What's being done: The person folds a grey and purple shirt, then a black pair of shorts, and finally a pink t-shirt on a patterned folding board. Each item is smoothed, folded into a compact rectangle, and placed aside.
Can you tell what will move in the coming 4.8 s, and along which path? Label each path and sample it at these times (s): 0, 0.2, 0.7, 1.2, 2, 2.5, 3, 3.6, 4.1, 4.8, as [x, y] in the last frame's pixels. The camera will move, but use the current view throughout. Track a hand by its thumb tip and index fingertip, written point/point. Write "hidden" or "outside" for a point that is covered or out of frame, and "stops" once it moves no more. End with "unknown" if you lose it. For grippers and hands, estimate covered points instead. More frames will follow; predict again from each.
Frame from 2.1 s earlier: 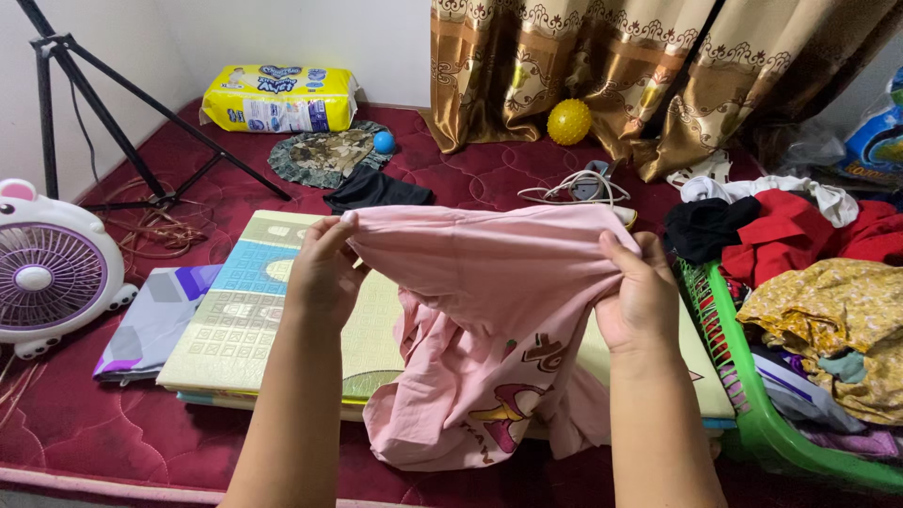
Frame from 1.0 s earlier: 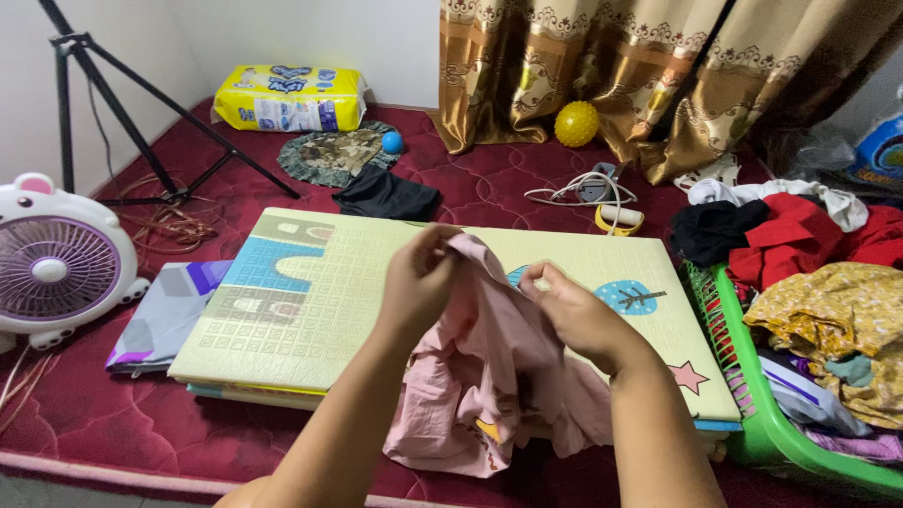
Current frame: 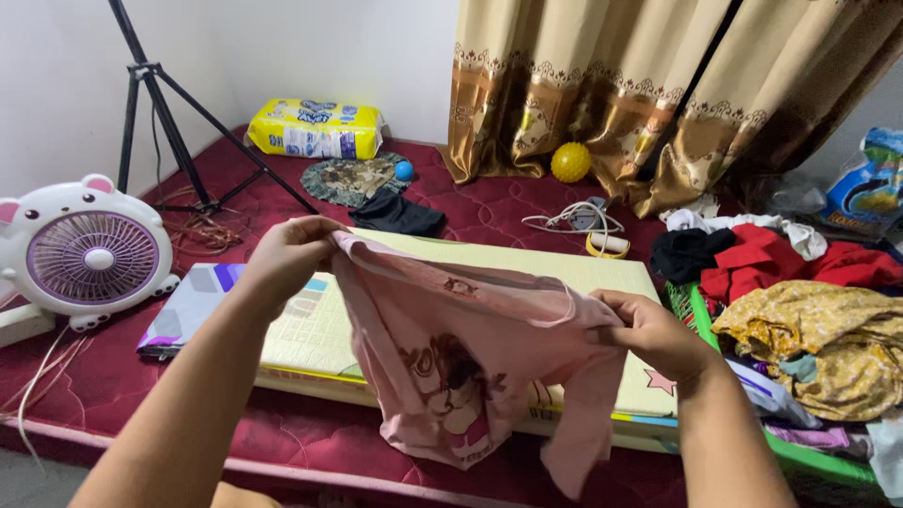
pink t-shirt: [473, 346] [476, 335] [496, 272] [540, 314] [566, 286] [532, 317] [512, 296] [469, 299] [479, 328] [485, 302]
left hand: [339, 241]/[351, 236] [338, 217]/[350, 217] [361, 142]/[360, 140] [395, 152]/[388, 150] [424, 252]/[421, 270] [444, 344]/[428, 344] [367, 289]/[366, 297] [291, 267]/[296, 277] [329, 343]/[319, 356] [360, 226]/[368, 229]
right hand: [591, 336]/[573, 316] [612, 297]/[600, 287] [702, 195]/[703, 184] [721, 246]/[700, 249] [465, 314]/[461, 282] [567, 342]/[565, 319] [622, 351]/[647, 340] [637, 302]/[638, 307] [623, 402]/[653, 390] [627, 294]/[617, 273]

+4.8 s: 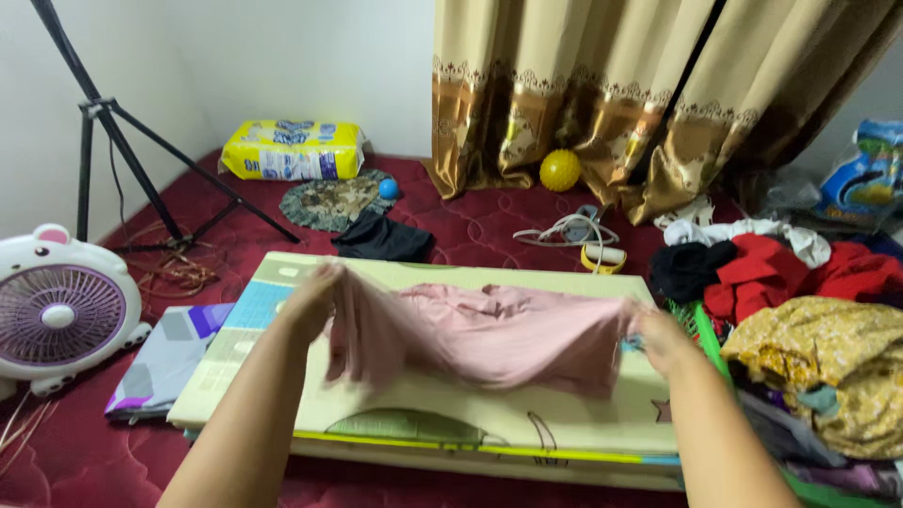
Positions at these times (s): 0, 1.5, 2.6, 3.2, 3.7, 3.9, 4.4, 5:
pink t-shirt: [480, 336] [462, 345] [462, 313] [456, 306] [456, 323] [450, 328] [446, 323] [439, 340]
left hand: [343, 264]/[351, 266] [312, 355]/[302, 353] [381, 337]/[380, 333] [354, 322]/[352, 310] [340, 316]/[339, 309] [341, 314]/[338, 305] [348, 309]/[358, 309] [330, 309]/[309, 303]
right hand: [629, 319]/[617, 296] [614, 391]/[617, 392] [636, 351]/[633, 351] [622, 328]/[615, 311] [591, 355]/[586, 340] [560, 366]/[556, 353] [531, 387]/[532, 374] [545, 361]/[566, 327]

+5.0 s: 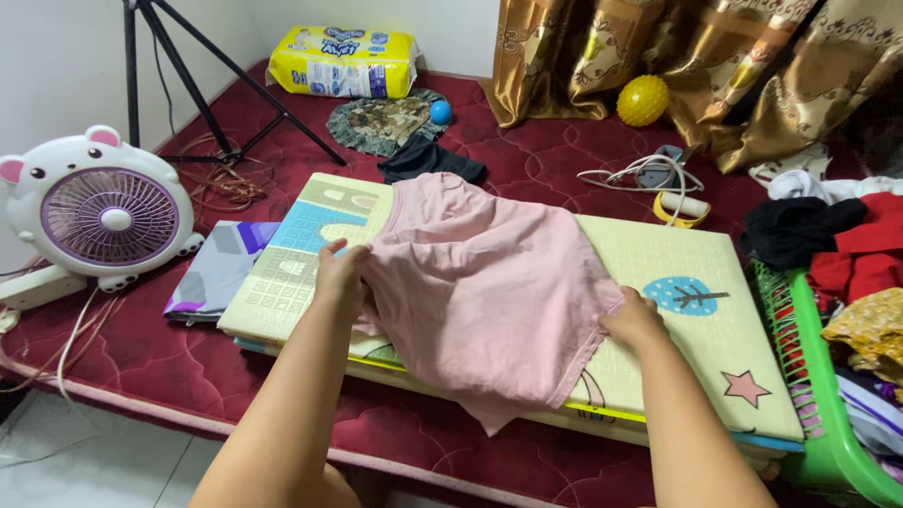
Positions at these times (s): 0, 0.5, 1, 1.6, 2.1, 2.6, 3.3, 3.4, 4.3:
pink t-shirt: [480, 289] [464, 294] [465, 309] [505, 342] [477, 346] [496, 340] [493, 309] [499, 305] [519, 289]
left hand: [367, 248]/[346, 240] [321, 234]/[298, 215] [351, 262]/[362, 269] [343, 236]/[344, 233] [330, 246]/[339, 243] [299, 236]/[304, 241] [213, 132]/[219, 138] [206, 121]/[215, 128] [393, 244]/[363, 221]
right hand: [593, 320]/[620, 286] [613, 363]/[606, 365] [553, 318]/[575, 307] [691, 307]/[699, 316] [579, 289]/[583, 294] [672, 249]/[670, 246] [843, 232]/[842, 218] [860, 237]/[858, 222] [676, 299]/[689, 269]

